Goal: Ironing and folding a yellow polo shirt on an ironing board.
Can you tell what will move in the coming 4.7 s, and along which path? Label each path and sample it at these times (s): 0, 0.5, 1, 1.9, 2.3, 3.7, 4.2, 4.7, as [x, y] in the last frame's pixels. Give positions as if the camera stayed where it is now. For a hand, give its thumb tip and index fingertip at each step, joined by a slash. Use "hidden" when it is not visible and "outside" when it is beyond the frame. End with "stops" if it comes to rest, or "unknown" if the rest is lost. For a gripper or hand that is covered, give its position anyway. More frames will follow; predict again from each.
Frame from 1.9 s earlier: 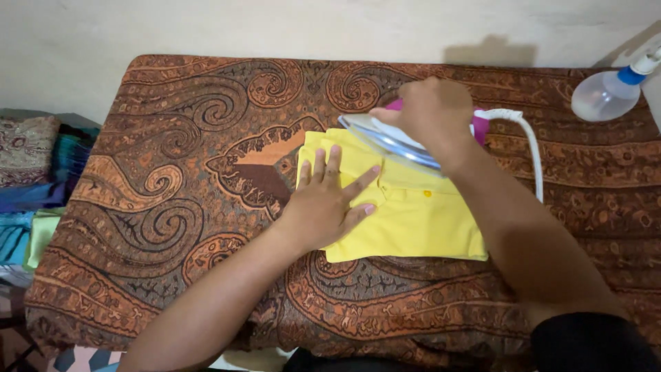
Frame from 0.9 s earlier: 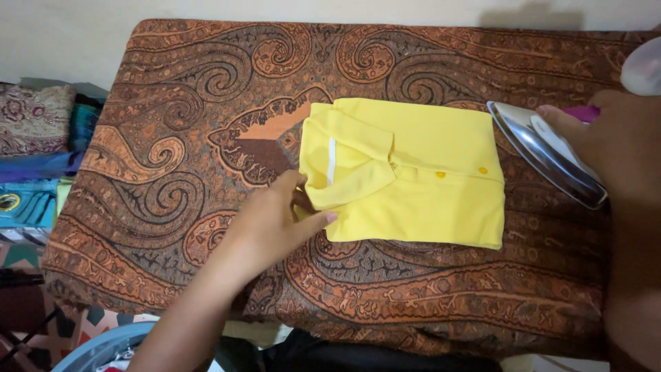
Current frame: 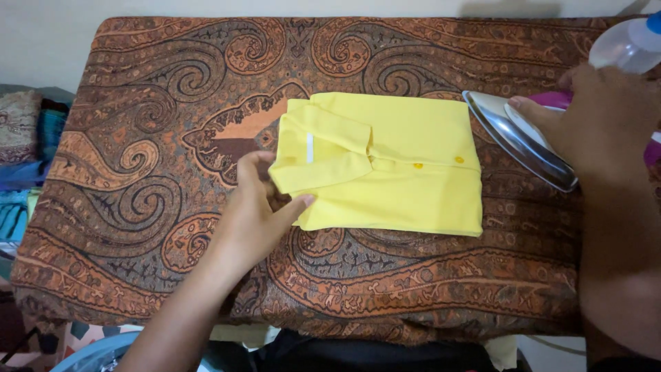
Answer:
yellow polo shirt: [380, 164] [380, 166] [379, 168] [383, 168] [383, 168] [376, 167] [384, 172] [382, 178]
white and magenta iron: [545, 137] [560, 149] [560, 149] [551, 140] [548, 143] [414, 233] [500, 153] [408, 127]
left hand: [305, 200]/[265, 156] [317, 223]/[323, 162] [309, 196]/[330, 188] [343, 219]/[347, 187] [331, 214]/[318, 139] [293, 191]/[282, 191] [320, 145]/[312, 113] [316, 142]/[308, 130]
right hand: [516, 101]/[576, 88] [382, 216]/[380, 202] [382, 219]/[373, 213] [525, 123]/[546, 114] [525, 105]/[584, 115] [390, 254]/[432, 233] [482, 125]/[528, 133] [377, 97]/[420, 111]

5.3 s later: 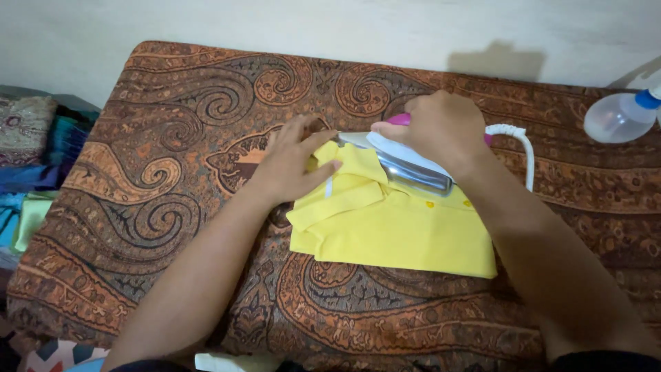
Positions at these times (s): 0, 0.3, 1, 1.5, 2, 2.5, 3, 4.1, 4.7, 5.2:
yellow polo shirt: [393, 209] [397, 203] [397, 203] [397, 203] [394, 206] [392, 202] [395, 202] [394, 204] [400, 197] [400, 199]
white and magenta iron: [413, 157] [436, 162] [556, 192] [600, 188] [600, 188] [600, 188] [600, 188] [600, 188] [600, 188] [581, 180]
left hand: [336, 170]/[336, 135] [326, 146]/[338, 137] [324, 136]/[323, 113] [365, 199]/[368, 166] [356, 185]/[371, 156] [337, 162]/[358, 156] [329, 181]/[327, 189] [338, 217]/[338, 191] [361, 189]/[372, 170] [375, 186]/[376, 173]
right hand: [378, 129]/[417, 129] [405, 135]/[437, 140] [525, 163]/[569, 168] [553, 140]/[607, 146] [389, 173]/[395, 172] [381, 201]/[380, 197] [393, 198]/[391, 198] [397, 205]/[394, 203] [501, 130]/[513, 128] [573, 138]/[612, 151]

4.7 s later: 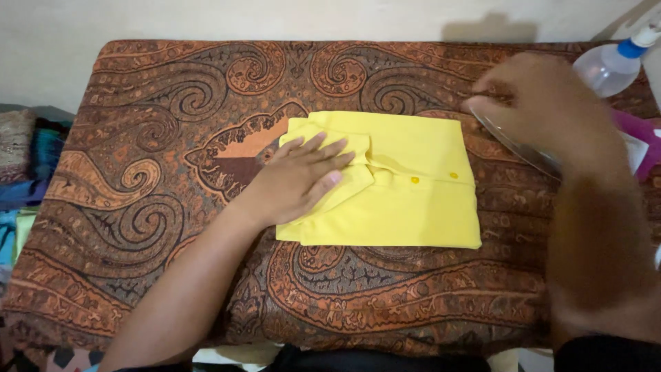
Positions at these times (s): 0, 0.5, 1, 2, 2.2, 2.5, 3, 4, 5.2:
white and magenta iron: [584, 145] [554, 148] [552, 142] [364, 131] [395, 136] [469, 136] [511, 193] [596, 184] [596, 184]
left hand: [338, 175]/[350, 156] [353, 172]/[353, 159] [351, 179]/[341, 182] [365, 216]/[355, 179] [367, 216]/[357, 180] [361, 211]/[353, 177] [346, 192]/[337, 182] [403, 192]/[406, 181] [401, 178]/[403, 179]
right hand: [473, 104]/[486, 101] [548, 108]/[586, 118] [534, 120]/[575, 106] [332, 109]/[364, 105] [368, 111]/[404, 105] [444, 106]/[484, 107] [536, 161]/[495, 157] [425, 197]/[422, 185] [421, 190]/[422, 185]

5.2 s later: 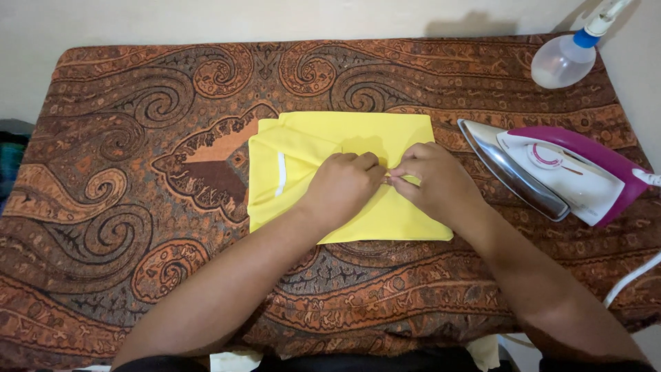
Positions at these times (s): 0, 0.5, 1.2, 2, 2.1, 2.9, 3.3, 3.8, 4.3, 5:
right hand: [395, 184]/[395, 180] [396, 176]/[394, 171] [398, 186]/[397, 175] [396, 185]/[397, 178] [395, 186]/[397, 177] [400, 180]/[396, 174] [395, 180]/[395, 171] [390, 183]/[394, 175] [403, 193]/[398, 185] [422, 194]/[411, 183]

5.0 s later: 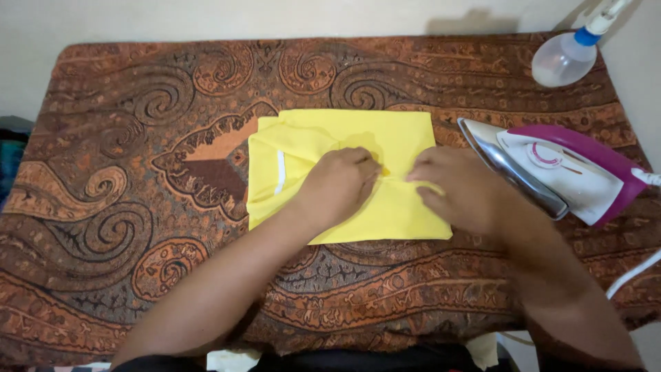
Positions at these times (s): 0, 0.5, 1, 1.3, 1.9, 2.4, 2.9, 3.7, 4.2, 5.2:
white and magenta iron: [554, 170] [539, 165] [517, 190] [437, 213] [387, 231] [359, 235] [434, 263] [368, 131] [362, 131] [488, 113]
left hand: [372, 178]/[376, 174] [346, 167]/[345, 149] [334, 173]/[341, 160] [333, 179]/[335, 170] [299, 197]/[280, 198] [297, 200]/[267, 207] [297, 202]/[258, 203] [327, 200]/[308, 149] [325, 209]/[305, 152] [323, 203]/[304, 146]
right hand: [424, 192]/[413, 182] [515, 141]/[557, 145] [518, 179]/[510, 155] [428, 213]/[435, 181] [380, 257]/[378, 220] [347, 246]/[360, 208] [431, 287]/[426, 252] [340, 119]/[353, 115] [341, 120]/[352, 107] [473, 89]/[500, 69]

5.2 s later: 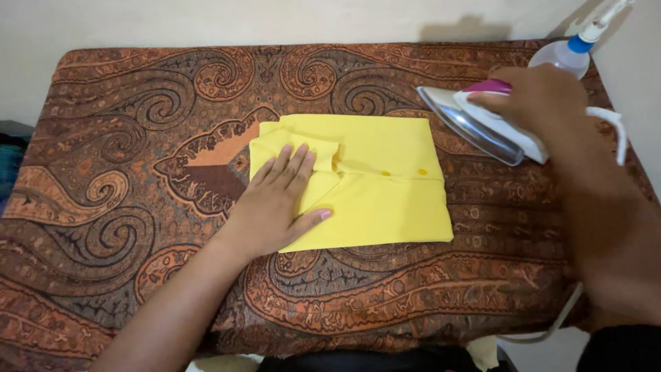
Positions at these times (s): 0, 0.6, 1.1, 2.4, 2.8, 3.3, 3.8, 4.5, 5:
yellow polo shirt: [351, 183] [351, 183] [352, 184] [345, 191] [343, 191] [342, 189] [356, 134] [351, 135] [355, 141]
white and magenta iron: [487, 121] [509, 129] stops
left hand: [326, 212]/[306, 156] [335, 216]/[337, 196] [339, 221]/[333, 179] [262, 222]/[241, 226] [253, 251]/[243, 250] [271, 240]/[255, 227] [291, 191]/[278, 159] [280, 78]/[219, 38] [338, 276]/[318, 201]
right hand: [472, 98]/[498, 77] [365, 180]/[371, 157] [368, 181]/[365, 177] [335, 139]/[336, 121] [311, 152]/[327, 138] [324, 164]/[331, 144] [390, 104]/[397, 61] [407, 115]/[445, 60] [404, 285]/[411, 258]

